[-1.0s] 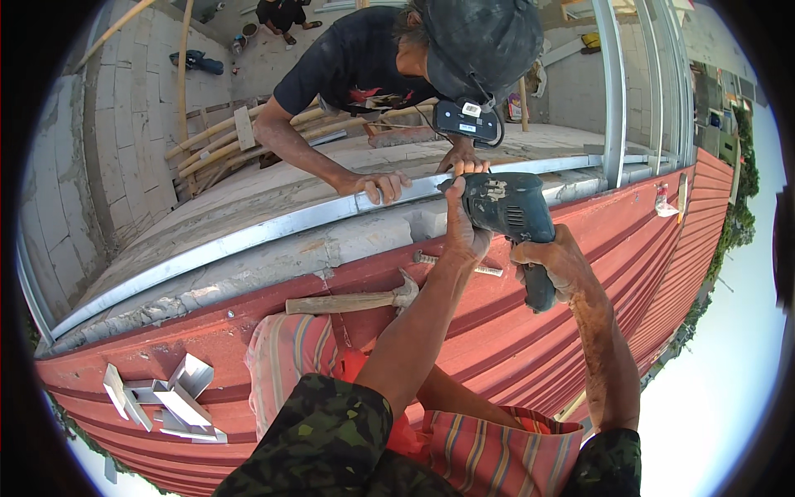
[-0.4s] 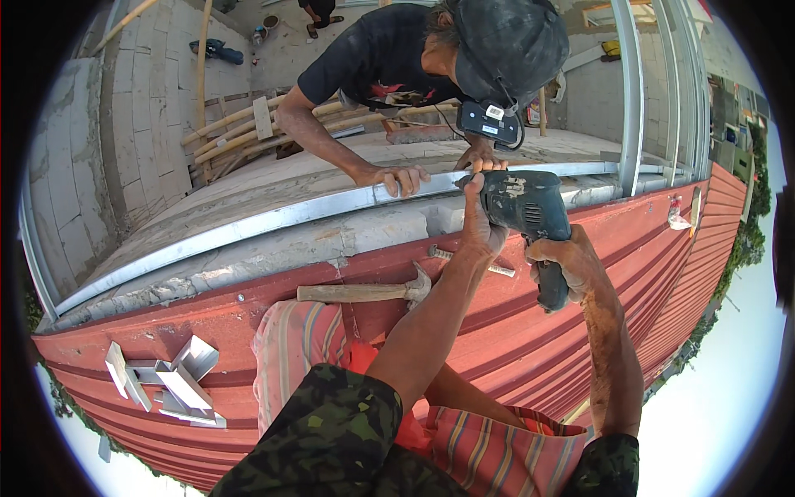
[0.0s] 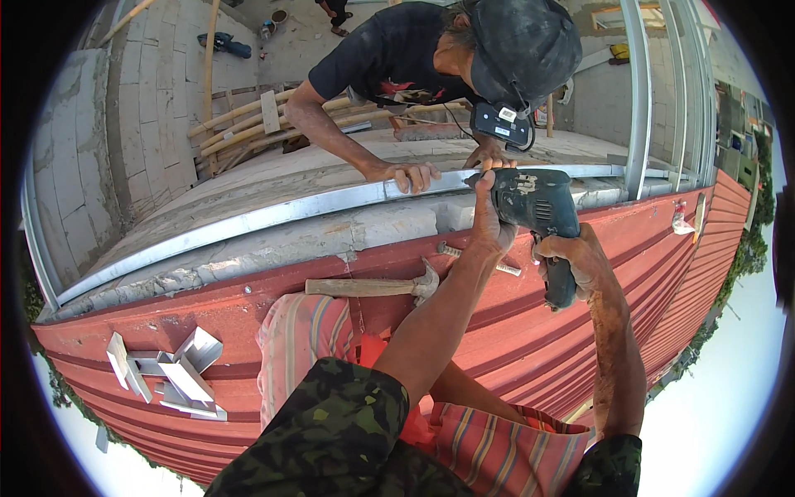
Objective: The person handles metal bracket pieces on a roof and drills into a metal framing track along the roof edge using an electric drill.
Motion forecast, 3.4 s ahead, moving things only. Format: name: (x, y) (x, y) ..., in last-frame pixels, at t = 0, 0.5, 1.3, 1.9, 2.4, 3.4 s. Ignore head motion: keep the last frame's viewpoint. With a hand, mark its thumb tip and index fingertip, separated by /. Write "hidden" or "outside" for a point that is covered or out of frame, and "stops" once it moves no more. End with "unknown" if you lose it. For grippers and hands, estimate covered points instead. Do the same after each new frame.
dark teal electric drill: (537, 205) (549, 212) (555, 257) (549, 269) (541, 270) (519, 304)
left hand: (491, 174)/(500, 159) (506, 180)/(510, 166) (502, 214)/(522, 212) (429, 193)/(439, 175) (463, 196)/(472, 174) (527, 320)/(532, 258)
right hand: (546, 249)/(543, 252) (555, 256)/(548, 258) (560, 316)/(545, 284) (559, 336)/(536, 302) (547, 333)/(519, 305) (485, 357)/(467, 328)

